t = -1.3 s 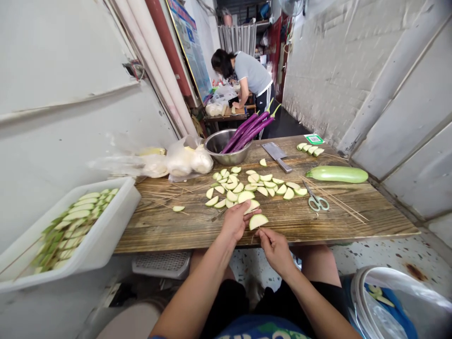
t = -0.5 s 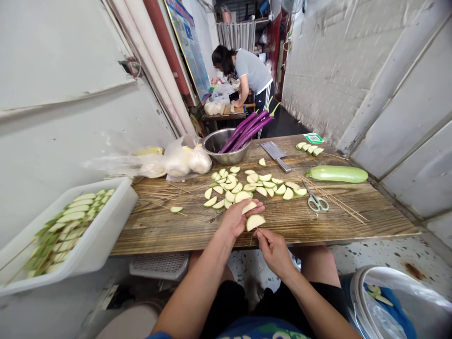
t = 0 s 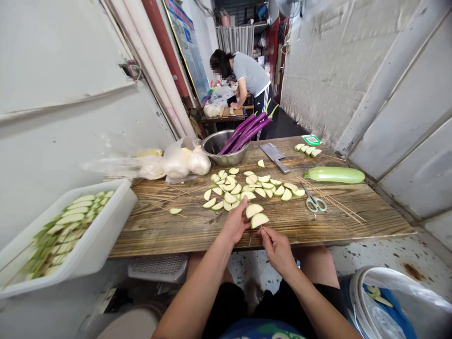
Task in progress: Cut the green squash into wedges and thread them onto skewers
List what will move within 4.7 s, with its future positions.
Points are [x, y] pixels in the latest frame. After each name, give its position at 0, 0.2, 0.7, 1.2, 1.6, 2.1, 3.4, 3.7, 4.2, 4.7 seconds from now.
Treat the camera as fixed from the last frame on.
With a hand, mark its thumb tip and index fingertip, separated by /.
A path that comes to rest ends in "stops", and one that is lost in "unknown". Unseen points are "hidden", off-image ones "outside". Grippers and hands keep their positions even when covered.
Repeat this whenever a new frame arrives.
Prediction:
bamboo skewer with squash wedges: [258, 220] [257, 222] [254, 225] [256, 216] [287, 206] [274, 222] [255, 232] stops
green squash wedge: [254, 210] [252, 213] [249, 216] [253, 213] [287, 205] [273, 222] [254, 232] stops
green squash wedge: [248, 195] [245, 198] [242, 201] [247, 203] [285, 195] [270, 211] [247, 222] stops
green squash wedge: hidden hidden hidden hidden [249, 212] [248, 203] [239, 207] stops
left hand: [247, 199]/[253, 202] [238, 193]/[242, 194] [241, 195]/[246, 196] [240, 196]/[247, 195] [251, 216]/[248, 209] [250, 206]/[249, 204] [237, 205]/[239, 204] stops
right hand: [263, 232]/[258, 238] [263, 236]/[257, 241] [260, 239]/[255, 244] [267, 234]/[261, 238] [294, 229]/[288, 231] [285, 245]/[279, 250] [267, 254]/[263, 262] [268, 255]/[262, 259] [268, 256]/[264, 262] [268, 255]/[264, 263]

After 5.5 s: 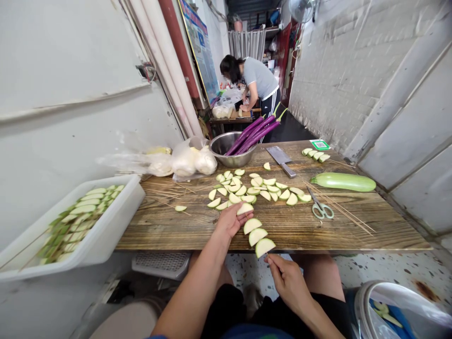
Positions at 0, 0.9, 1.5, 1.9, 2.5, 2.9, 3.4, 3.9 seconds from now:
bamboo skewer with squash wedges: [258, 236] [257, 234] [256, 231] [255, 224] [255, 224] [255, 223] [256, 214] [253, 214]
green squash wedge: [258, 236] [257, 233] [256, 232] [256, 226] [256, 227] [257, 226] [257, 215] [254, 218]
green squash wedge: [252, 226] [252, 223] [251, 221] [251, 216] [252, 216] [252, 216] [253, 205] [251, 207]
green squash wedge: [245, 209] [248, 209] [249, 211] [248, 206] [249, 205] [250, 205] [251, 196] [249, 196]
left hand: [243, 203]/[245, 203] [247, 205]/[248, 205] [249, 206]/[250, 206] [239, 198]/[249, 199] [246, 201]/[251, 201] [248, 200]/[251, 201] [250, 207]/[255, 205] [258, 218]/[265, 216]
right hand: [270, 260]/[266, 269] [267, 259]/[262, 264] [265, 255]/[261, 263] [266, 252]/[258, 249] [266, 253]/[259, 252] [265, 251]/[259, 254] [263, 242]/[257, 240] [261, 243]/[256, 236]

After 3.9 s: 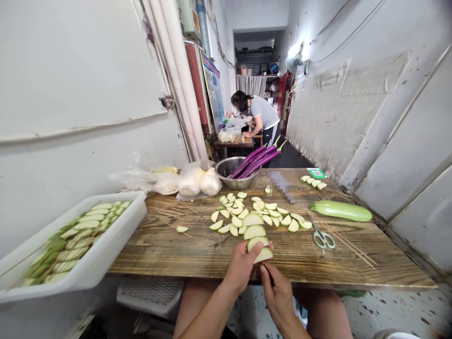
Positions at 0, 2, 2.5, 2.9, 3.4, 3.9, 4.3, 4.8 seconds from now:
bamboo skewer with squash wedges: [256, 239] [115, 211] [142, 194] [156, 205] [172, 206] [174, 209] [158, 209] [79, 237]
green squash wedge: [258, 243] [120, 214] [146, 196] [158, 207] [174, 208] [176, 211] [161, 209] hidden
green squash wedge: [255, 232] [107, 207] [137, 189] [150, 200] [167, 201] [169, 204] [151, 207] hidden
green squash wedge: [253, 220] [95, 200] [128, 181] [142, 193] [160, 196] [162, 198] [140, 205] hidden
bunch of squash skewers: hidden [58, 232] [58, 232] [58, 232] [57, 221] [59, 219] [27, 202] outside
left hand: [263, 243]/[269, 242] [121, 212]/[124, 209] [104, 217]/[112, 215] unknown
right hand: [264, 271]/[259, 263] [191, 248]/[190, 239] [158, 215]/[162, 221] [169, 222]/[173, 227] [185, 224]/[187, 225] [187, 224]/[188, 227] [179, 213]/[179, 216] [104, 216]/[112, 214]

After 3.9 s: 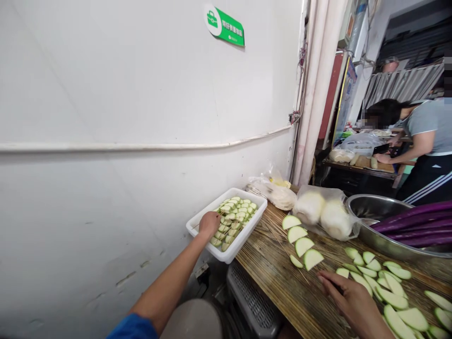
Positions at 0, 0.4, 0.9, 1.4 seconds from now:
bamboo skewer with squash wedges: [302, 242] [286, 232] [229, 220] [218, 226]
green squash wedge: [304, 247] [289, 234] hidden hidden
green squash wedge: [297, 234] [280, 226] hidden hidden
green squash wedge: [291, 222] [272, 219] hidden hidden
bunch of squash skewers: [229, 206] [226, 192] [196, 195] [196, 203]
left hand: [220, 216]/[220, 221] [215, 205]/[216, 209] [182, 216]/[186, 219] [181, 226]/[185, 228]
right hand: [321, 277]/[315, 276] [311, 253]/[305, 253] [244, 213]/[247, 212] [227, 212]/[226, 207]

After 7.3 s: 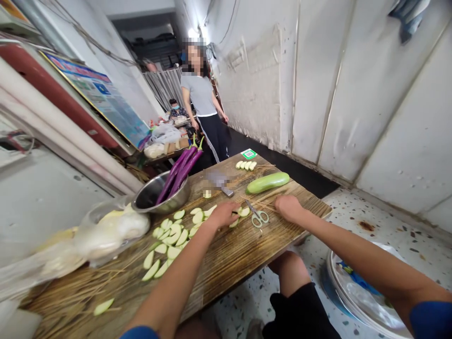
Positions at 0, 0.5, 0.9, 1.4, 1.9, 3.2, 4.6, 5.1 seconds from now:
green squash wedge: [237, 208] [237, 207] [202, 241] [167, 275] [165, 275] [164, 277] stops
bare bamboo skewer: hidden [261, 199] [232, 265] [206, 293] [211, 293] [269, 208] hidden hidden
loose bunch of bamboo skewers: [278, 212] [278, 212] [278, 212] [278, 212] [278, 212] hidden [290, 217] [280, 209]
right hand: [280, 205]/[280, 208] [277, 227]/[275, 230] [245, 298]/[247, 295] [219, 320]/[228, 326] [221, 321]/[228, 325] [273, 209]/[278, 210] [269, 209]/[267, 207] [257, 192]/[258, 198]

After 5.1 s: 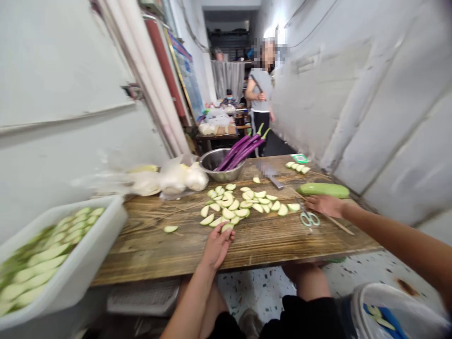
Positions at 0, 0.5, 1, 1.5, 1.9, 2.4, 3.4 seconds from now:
green squash wedge: [227, 228] [231, 227] [234, 228] [238, 231] [234, 234] [239, 232] [241, 230]
loose bunch of bamboo skewers: [332, 218] [328, 214] [325, 210] [325, 210] [325, 210] [325, 210] hidden
left hand: [232, 229]/[230, 223] [235, 227]/[233, 223] [238, 229]/[234, 224] [243, 233]/[241, 226] [242, 234]/[244, 229] stops
right hand: [318, 193]/[315, 199] [308, 215]/[298, 203] [286, 257]/[276, 245] [222, 208]/[222, 209] [184, 208]/[187, 204] [191, 205]/[193, 202] unknown

